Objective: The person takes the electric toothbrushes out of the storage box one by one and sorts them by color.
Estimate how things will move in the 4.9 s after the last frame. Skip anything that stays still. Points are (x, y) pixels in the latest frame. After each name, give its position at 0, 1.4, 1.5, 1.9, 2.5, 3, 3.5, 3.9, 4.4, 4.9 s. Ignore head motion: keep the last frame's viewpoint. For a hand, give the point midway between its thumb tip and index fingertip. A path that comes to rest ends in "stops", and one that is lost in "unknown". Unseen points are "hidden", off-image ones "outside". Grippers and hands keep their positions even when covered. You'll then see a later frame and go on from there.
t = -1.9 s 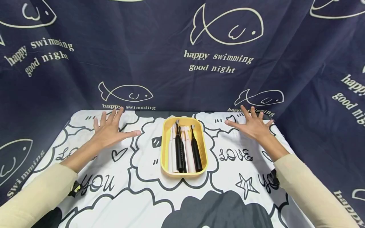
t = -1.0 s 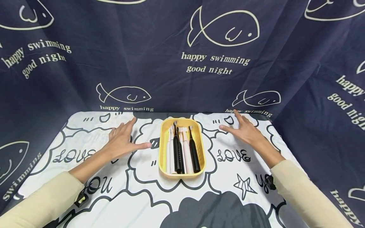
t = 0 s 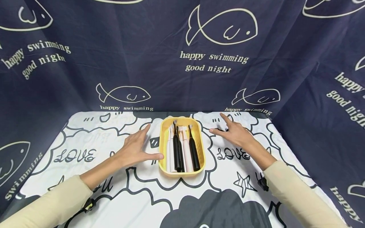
left hand: (159, 139) (174, 150) stops

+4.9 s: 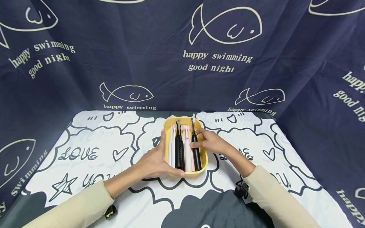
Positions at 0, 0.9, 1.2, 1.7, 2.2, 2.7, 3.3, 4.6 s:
black electric toothbrush: (196, 146) (199, 139) (199, 136) (200, 129) (203, 122) (206, 120) (211, 118) (228, 118)
right hand: (196, 141) (201, 132) (201, 129) (203, 123) (205, 117) (208, 114) (213, 112) (232, 112)

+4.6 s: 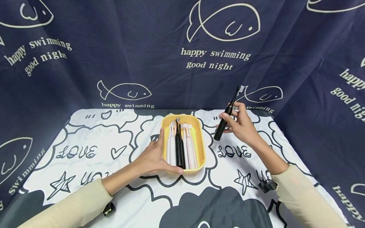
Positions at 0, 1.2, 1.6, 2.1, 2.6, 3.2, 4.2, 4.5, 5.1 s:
black electric toothbrush: (226, 115) (241, 113) (244, 112) (246, 111) (246, 111) (246, 111) (249, 108) (251, 108) (251, 106)
right hand: (230, 109) (243, 108) (246, 108) (249, 107) (250, 107) (250, 106) (254, 104) stops

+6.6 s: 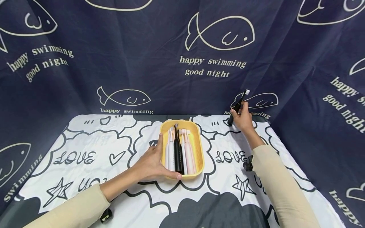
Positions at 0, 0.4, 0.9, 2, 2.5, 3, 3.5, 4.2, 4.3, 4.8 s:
right hand: (238, 106) (238, 108) (238, 111) (241, 119) (236, 123) (230, 126) (222, 128) (216, 128) (216, 128) (211, 129)

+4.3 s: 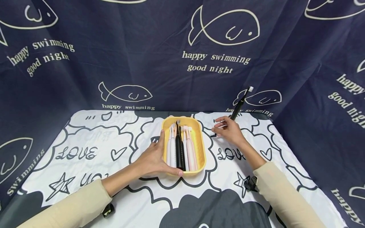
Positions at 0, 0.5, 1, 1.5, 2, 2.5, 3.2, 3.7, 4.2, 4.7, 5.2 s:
right hand: (218, 125) (213, 126) (210, 126) (207, 127) (204, 126) (201, 127) (197, 127) (191, 129) (185, 134) (182, 136) (181, 140)

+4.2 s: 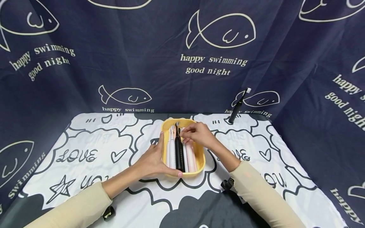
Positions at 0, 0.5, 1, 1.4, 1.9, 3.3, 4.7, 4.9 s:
black electric toothbrush: (178, 148) (178, 148) (178, 148) (178, 148) (178, 148) (184, 143) (188, 138) (189, 138)
right hand: (184, 135) (181, 138) (180, 141) (179, 142) (179, 142) (186, 133) (190, 130) (192, 130)

